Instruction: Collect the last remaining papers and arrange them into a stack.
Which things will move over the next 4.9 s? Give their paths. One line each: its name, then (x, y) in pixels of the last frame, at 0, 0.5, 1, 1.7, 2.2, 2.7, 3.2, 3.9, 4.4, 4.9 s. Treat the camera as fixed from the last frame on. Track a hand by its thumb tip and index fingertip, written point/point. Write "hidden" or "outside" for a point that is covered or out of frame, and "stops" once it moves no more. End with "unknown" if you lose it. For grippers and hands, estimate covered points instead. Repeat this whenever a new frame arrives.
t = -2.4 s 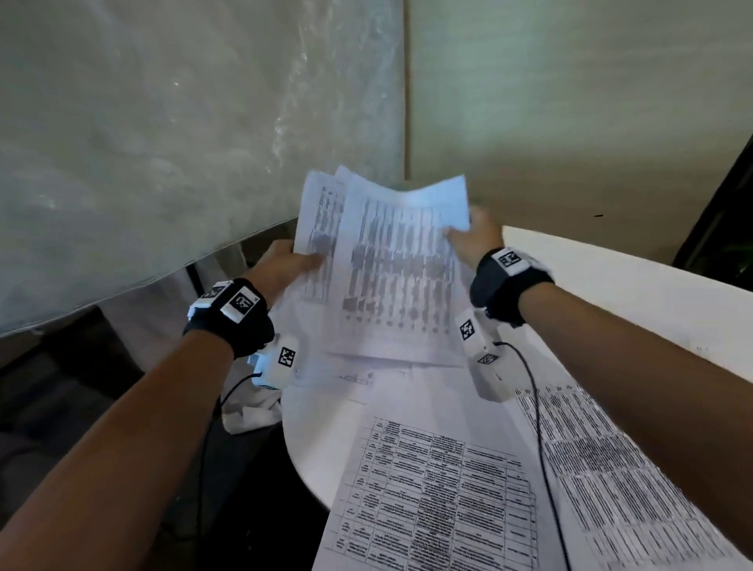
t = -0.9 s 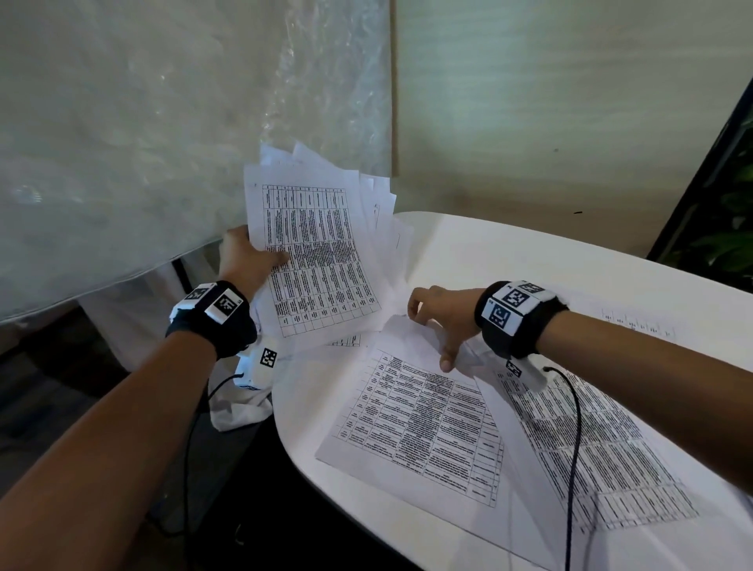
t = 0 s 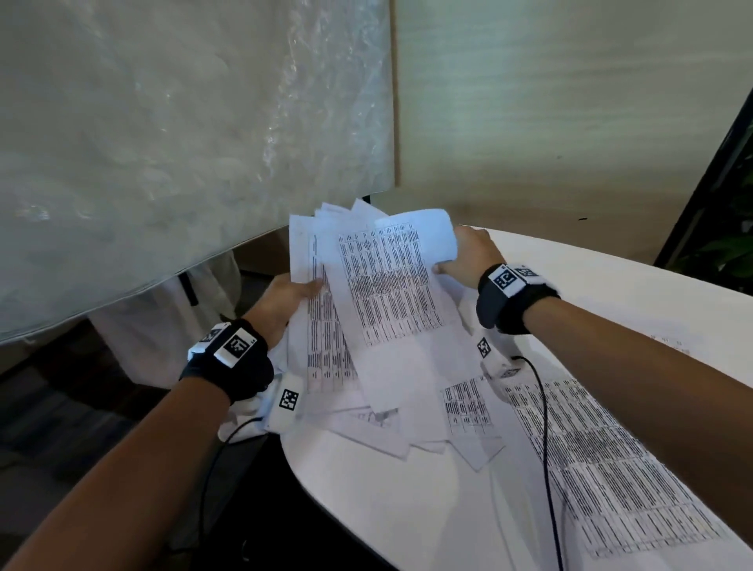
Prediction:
bundle of printed papers: (376, 336) (361, 333) (384, 352) (365, 346) (391, 342) (397, 370) (409, 384) (410, 388) (394, 377) (385, 366)
printed paper sheet: (398, 306) (339, 281) (376, 302) (351, 299) (382, 241) hidden hidden hidden hidden hidden
printed paper sheet: (606, 471) (606, 471) (606, 471) (606, 471) (469, 343) (425, 366) (429, 393) hidden hidden hidden
printed paper sheet: hidden hidden hidden hidden (569, 438) (569, 438) (532, 426) (434, 401) (406, 386) (397, 373)
printed paper sheet: hidden hidden hidden hidden hidden hidden hidden (603, 477) (603, 477) (591, 464)
left hand: (324, 286)/(327, 283) (317, 309)/(319, 286) (341, 336)/(351, 308) (313, 322)/(315, 300) (379, 293)/(377, 283) (351, 330)/(359, 305) (378, 334)/(380, 321) (365, 351)/(366, 329) (338, 339)/(345, 321) (331, 324)/(337, 308)
right hand: (435, 269)/(437, 244) (459, 299)/(458, 276) (456, 258)/(452, 248) (543, 360)/(502, 299) (435, 271)/(435, 236) (534, 374)/(501, 326) (482, 368)/(487, 344) (532, 317)/(535, 290) (574, 426)/(539, 370) (538, 382)/(540, 364)

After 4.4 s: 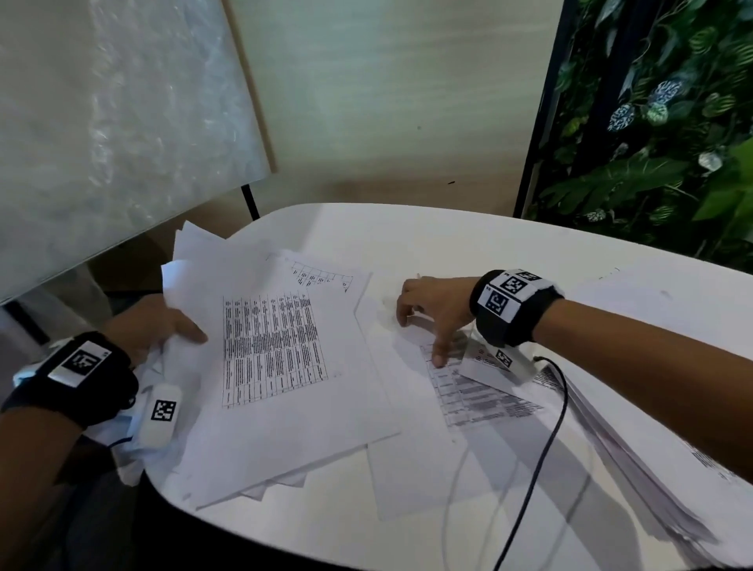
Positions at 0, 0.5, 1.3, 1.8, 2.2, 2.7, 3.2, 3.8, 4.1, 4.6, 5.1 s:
bundle of printed papers: (277, 365) (265, 356) (299, 362) (319, 364) (339, 373) (331, 345) (337, 360) (328, 336) (283, 206) (282, 179) (265, 113)
printed paper sheet: (282, 371) (270, 361) (302, 368) (320, 370) (341, 386) hidden hidden hidden hidden hidden hidden
printed paper sheet: (453, 406) (452, 395) (350, 262) (398, 172) (362, 308) (342, 363) (348, 373) (364, 401) (325, 317) hidden hidden
printed paper sheet: (506, 377) (506, 377) (506, 377) (506, 377) (506, 377) (487, 348) (417, 294) (305, 284) (219, 147) (224, 144) (215, 76)
left hand: (204, 341)/(211, 322) (193, 327)/(200, 309) (241, 316)/(234, 309) (261, 314)/(238, 307) (299, 255)/(300, 279) (264, 317)/(264, 297) (267, 308)/(269, 303) (277, 316)/(280, 289) (233, 228)/(224, 233) (262, 249)/(246, 218) (234, 162)/(207, 118)
right hand: (435, 367)/(405, 325) (407, 335)/(407, 319) (406, 227)/(408, 214) (471, 182)/(489, 168) (392, 305)/(393, 289) (480, 375)/(445, 346) (384, 268)/(382, 264) (312, 230)/(331, 184) (351, 224)/(361, 205) (351, 198)/(395, 135) (320, 144)/(346, 122)

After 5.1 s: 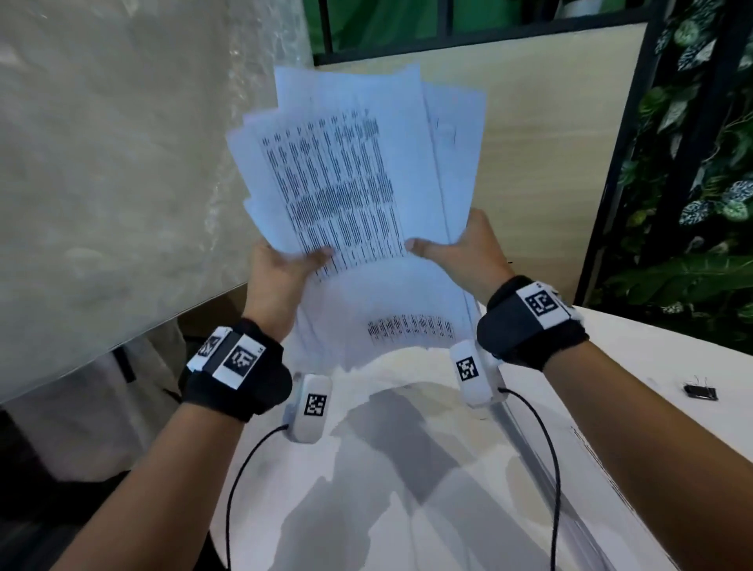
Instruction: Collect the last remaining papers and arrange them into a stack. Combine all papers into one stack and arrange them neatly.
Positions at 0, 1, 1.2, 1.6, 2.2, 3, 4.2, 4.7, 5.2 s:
bundle of printed papers: (365, 218) (367, 300) (376, 294) (378, 301) (366, 304) (367, 326) (373, 326) (447, 267) (412, 391)
printed paper sheet: (347, 206) (362, 300) hidden hidden hidden hidden hidden hidden hidden
left hand: (334, 254)/(319, 220) (337, 294)/(316, 283) (315, 193)/(291, 225) (308, 187)/(294, 215) (335, 266)/(322, 253) (296, 279)/(300, 284) (328, 316)/(326, 299) (384, 244)/(381, 246) (371, 392)/(380, 382)
right hand: (406, 243)/(430, 226) (396, 333)/(405, 308) (396, 320)/(405, 295) (394, 342)/(404, 316) (410, 264)/(435, 253) (414, 283)/(424, 282) (424, 287)/(437, 266) (493, 233)/(528, 246) (649, 423)/(704, 396)

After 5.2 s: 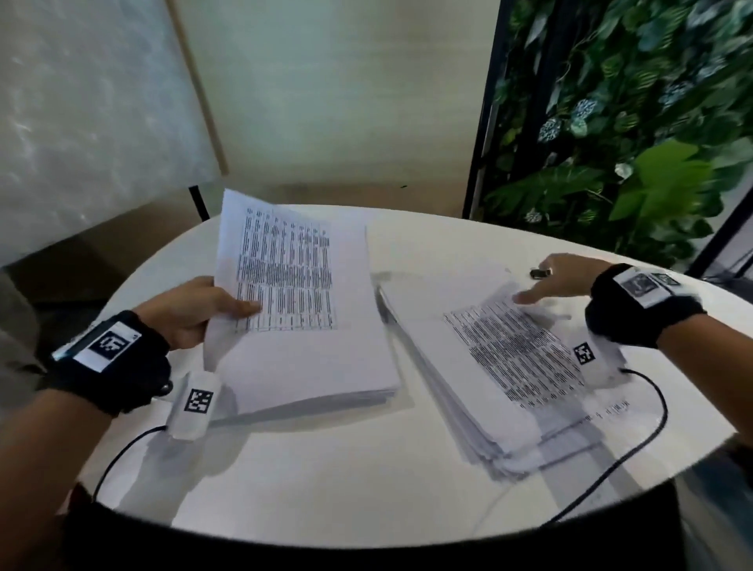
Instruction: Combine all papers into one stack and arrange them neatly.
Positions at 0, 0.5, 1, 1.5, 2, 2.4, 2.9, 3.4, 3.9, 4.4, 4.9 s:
bundle of printed papers: (300, 306) (308, 342) (251, 263) (330, 341) (315, 285) (317, 251) (351, 148) (356, 250) (355, 226) (353, 217) (358, 228)
thick stack of printed papers: (500, 365) (469, 379) (478, 393) (491, 354) (404, 188) (386, 109) outside (365, 131) (355, 88) hidden hidden
left hand: (256, 312)/(267, 302) (262, 354)/(265, 345) (217, 287)/(221, 252) (323, 267)/(317, 265) (274, 248)/(238, 240) (274, 232)/(250, 236) (302, 190)/(279, 142) (315, 212)/(285, 204) (317, 224)/(302, 224) (273, 57)/(267, 125) (277, 103)/(264, 132)
right hand: (498, 298)/(539, 274) (496, 346)/(519, 336) (479, 348)/(494, 327) (394, 285)/(358, 255) (481, 186)/(485, 192) (399, 250)/(413, 204) (411, 136)/(428, 106) (386, 236)/(397, 203) (374, 237)/(392, 232) (423, 78)/(427, 105) (408, 89)/(418, 124)

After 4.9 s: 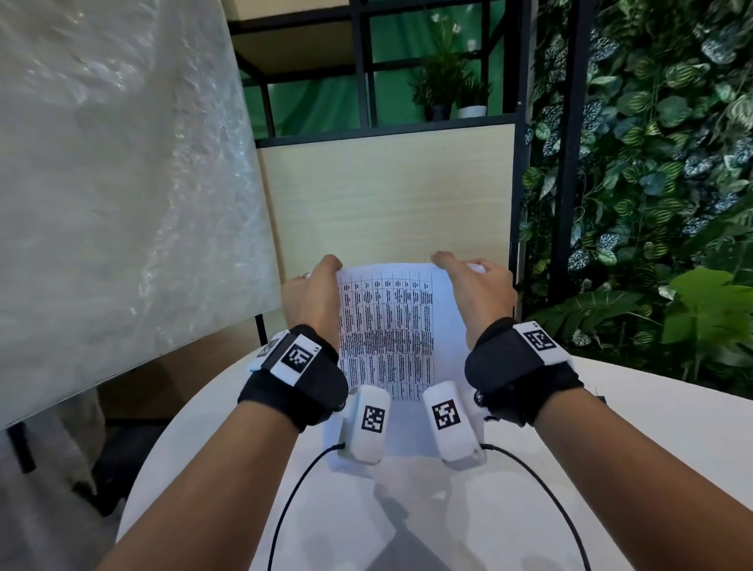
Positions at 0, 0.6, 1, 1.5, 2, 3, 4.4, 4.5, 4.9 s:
bundle of printed papers: (400, 353) (399, 363) (399, 366) (391, 368) (394, 312) (401, 379) (390, 330) (391, 351) (376, 347)
black binder clip: (595, 401) (595, 401) (595, 401) (595, 401) (595, 401) (595, 401) (595, 401) (595, 401) (545, 397)
left hand: (340, 260)/(329, 280) (369, 311)/(360, 304) (371, 320)/(360, 304) (359, 332)/(322, 337) (337, 318)/(331, 305) (338, 329)/(336, 333) (362, 312)/(352, 301) (366, 335)/(360, 320) (355, 331)/(351, 313)
right hand: (438, 247)/(448, 269) (427, 328)/(435, 302) (420, 331)/(437, 315) (397, 322)/(416, 287) (439, 311)/(453, 291) (487, 294)/(471, 305) (416, 305)/(435, 285) (415, 333)/(430, 317) (465, 367)/(465, 344)

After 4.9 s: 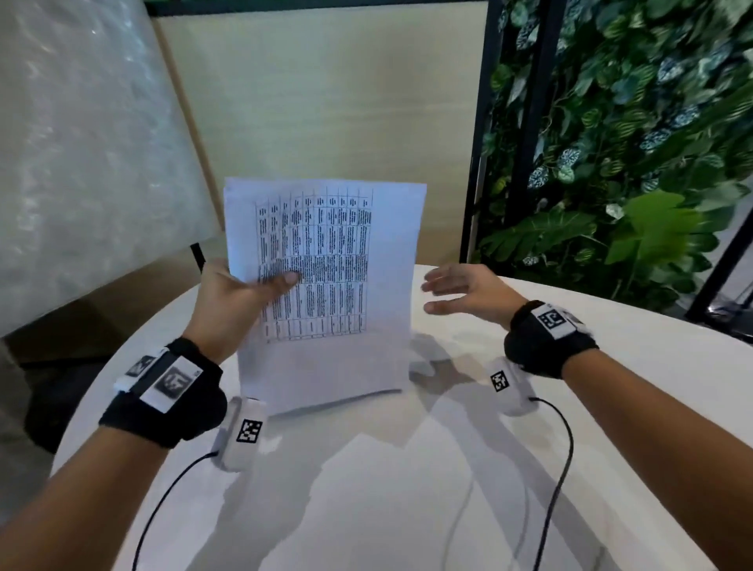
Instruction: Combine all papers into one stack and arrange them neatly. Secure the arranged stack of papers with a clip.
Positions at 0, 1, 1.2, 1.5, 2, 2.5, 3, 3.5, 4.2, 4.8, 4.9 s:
bundle of printed papers: (324, 294) (302, 420) (306, 413) (313, 393) (299, 371) (288, 370) (283, 366) (295, 370) (294, 363) (329, 374) (326, 383)
black binder clip: (497, 332) (373, 328) (375, 326) (386, 316) (379, 321) (371, 318) (371, 313) (375, 312) (370, 324) (381, 296) (379, 303)
left hand: (296, 278)/(291, 257) (300, 377)/(284, 344) (302, 377)/(286, 343) (311, 360)/(299, 345) (306, 333)/(303, 310) (295, 328)/(290, 301) (295, 323)/(286, 306) (306, 332)/(306, 318) (300, 328)/(318, 318) (313, 337)/(315, 324) (316, 350)/(312, 333)
right hand: (422, 308)/(423, 281) (382, 327)/(373, 325) (381, 327)/(371, 325) (389, 320)/(385, 313) (380, 330)/(381, 326) (377, 329)/(371, 319) (375, 326)/(374, 319) (381, 325)/(376, 308) (378, 342)/(368, 326) (384, 293)/(384, 313) (372, 312)/(380, 320)

